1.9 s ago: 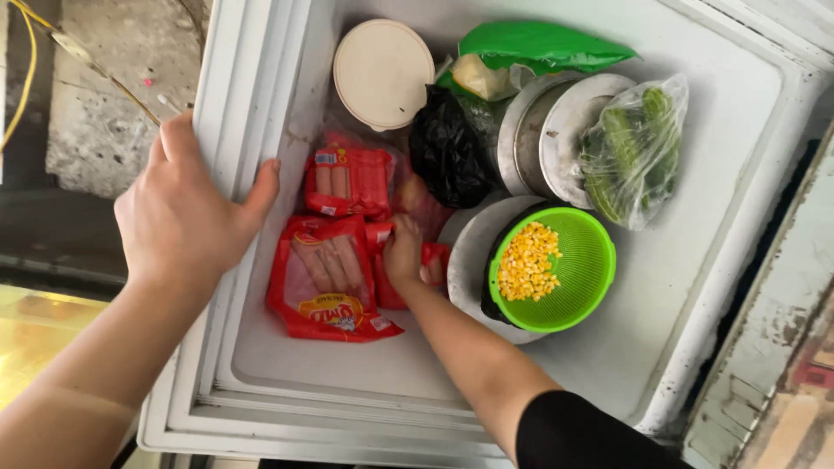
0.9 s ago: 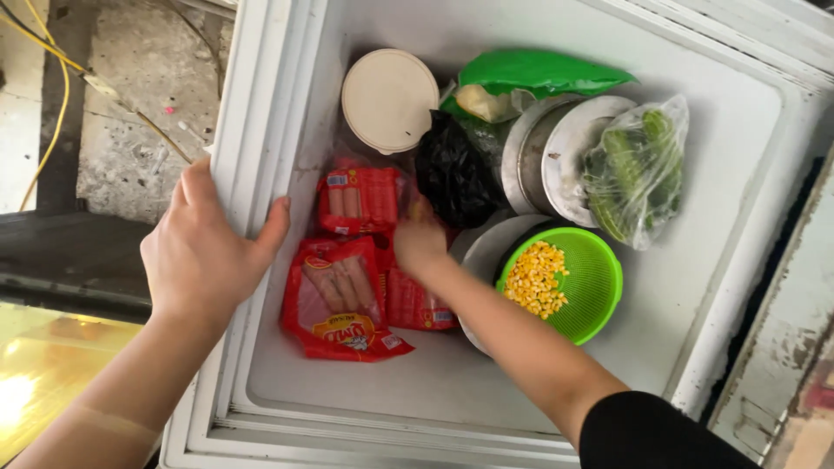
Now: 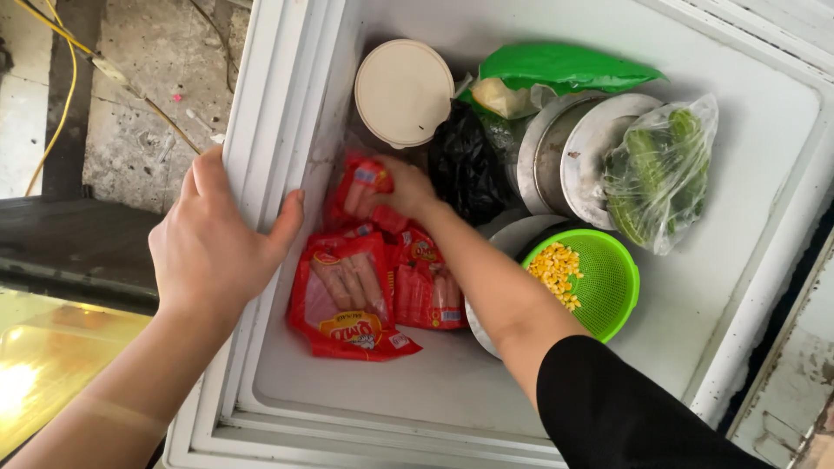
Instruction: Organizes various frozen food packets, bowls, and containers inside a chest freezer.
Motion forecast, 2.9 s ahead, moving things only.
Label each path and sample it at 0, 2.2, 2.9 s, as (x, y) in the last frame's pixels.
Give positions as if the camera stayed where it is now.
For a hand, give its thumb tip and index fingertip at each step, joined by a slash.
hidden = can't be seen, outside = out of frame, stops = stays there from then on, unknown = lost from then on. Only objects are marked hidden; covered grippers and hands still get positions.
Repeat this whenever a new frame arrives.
small red sausage packet: (366, 193) (326, 219) (326, 219)
red sausage packet with logo: hidden outside (398, 201)
left hand: (293, 197)/(214, 151) (322, 175)/(282, 157) (281, 153)/(230, 134)
right hand: (373, 203)/(373, 156) outside (445, 165)/(436, 166)

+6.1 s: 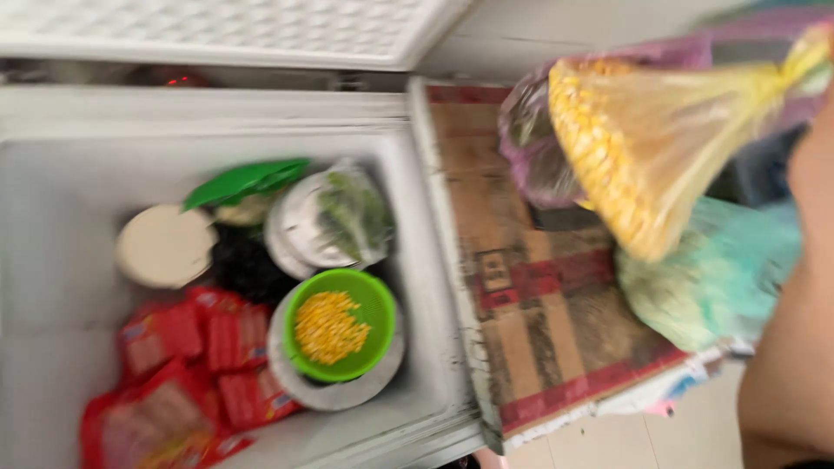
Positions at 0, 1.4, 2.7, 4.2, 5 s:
yellow and purple bags of corn: (632, 143) (150, 206) stops
clear bag of cucumbers: (353, 214) (353, 214) (344, 198) (220, 246) (289, 211)
right hand: (812, 64)/(784, 53) (261, 287)/(262, 266) (472, 200)/(487, 192) (472, 196)/(486, 184) (475, 159)/(489, 148)

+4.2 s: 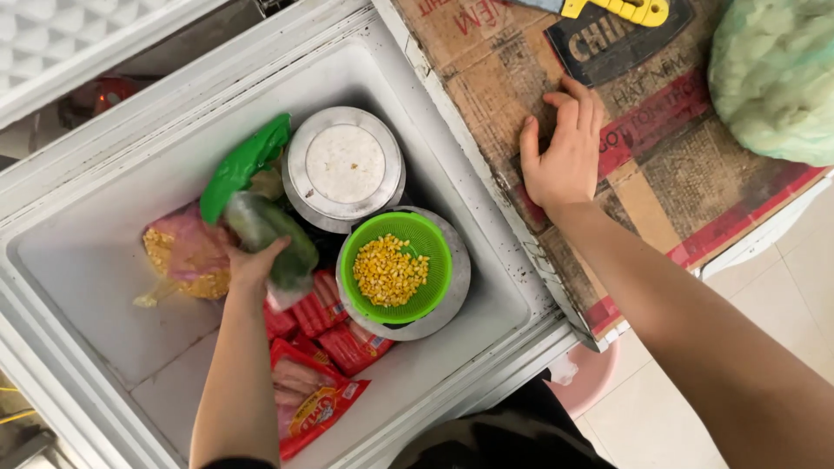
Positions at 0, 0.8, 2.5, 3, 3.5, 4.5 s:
large red sausage packet: (306, 397) (306, 397) (306, 397) (306, 397) (306, 397) (293, 325)
clear bag of cucumbers: (272, 242) (314, 174) stops
teal plastic bag of pale food: (778, 78) (778, 78) outside (582, 220) (322, 272) (345, 280)
left hand: (281, 238)/(234, 228) (271, 266)/(245, 254) (504, 327)/(463, 316) (476, 406)/(445, 377) outside (285, 319)/(278, 310)
right hand: (532, 122)/(550, 97) (525, 74)/(545, 48) outside outside (282, 311)/(310, 302) (267, 326)/(276, 281)

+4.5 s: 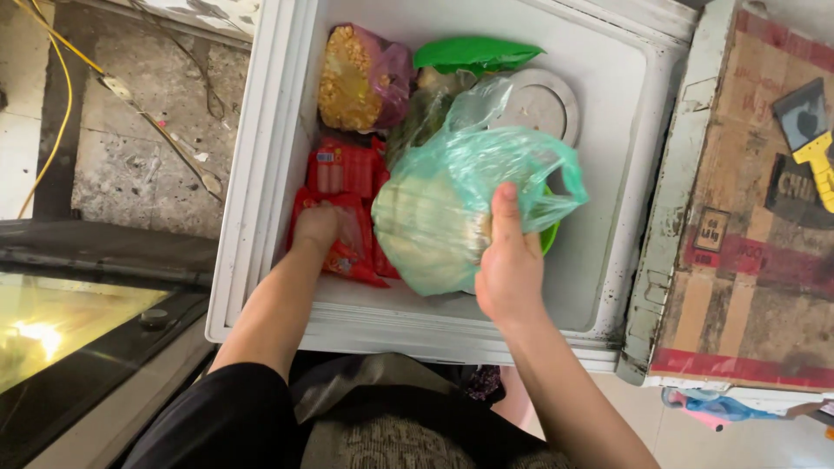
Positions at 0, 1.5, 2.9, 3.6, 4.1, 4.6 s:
large red sausage packet: (339, 236) (309, 195) hidden hidden hidden hidden
teal plastic bag of pale food: (446, 215) (358, 206) (367, 175) hidden hidden hidden
green colander with corn kernels: (547, 231) (472, 170) (486, 189) (486, 189) hidden hidden
left hand: (336, 226)/(330, 215) (307, 265)/(302, 264) (421, 206)/(423, 174) (760, 324)/(788, 295) (833, 351)/outside outside
right hand: (513, 190)/(502, 164) (505, 198)/(521, 161) (655, 260)/(653, 250) outside outside outside

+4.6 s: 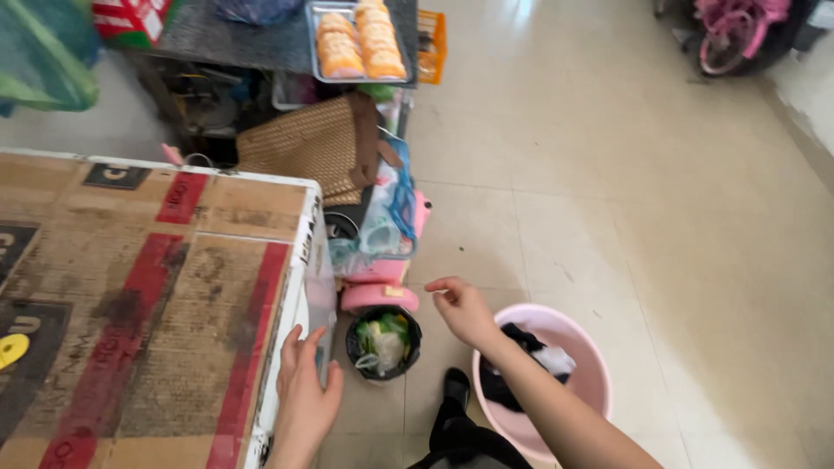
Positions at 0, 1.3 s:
tray of orange breaded food: (358, 42) (427, 57)
left hand: (333, 361)/(318, 325) (309, 269)/(279, 253)
right hand: (437, 296)/(429, 291) (428, 107)/(430, 108)

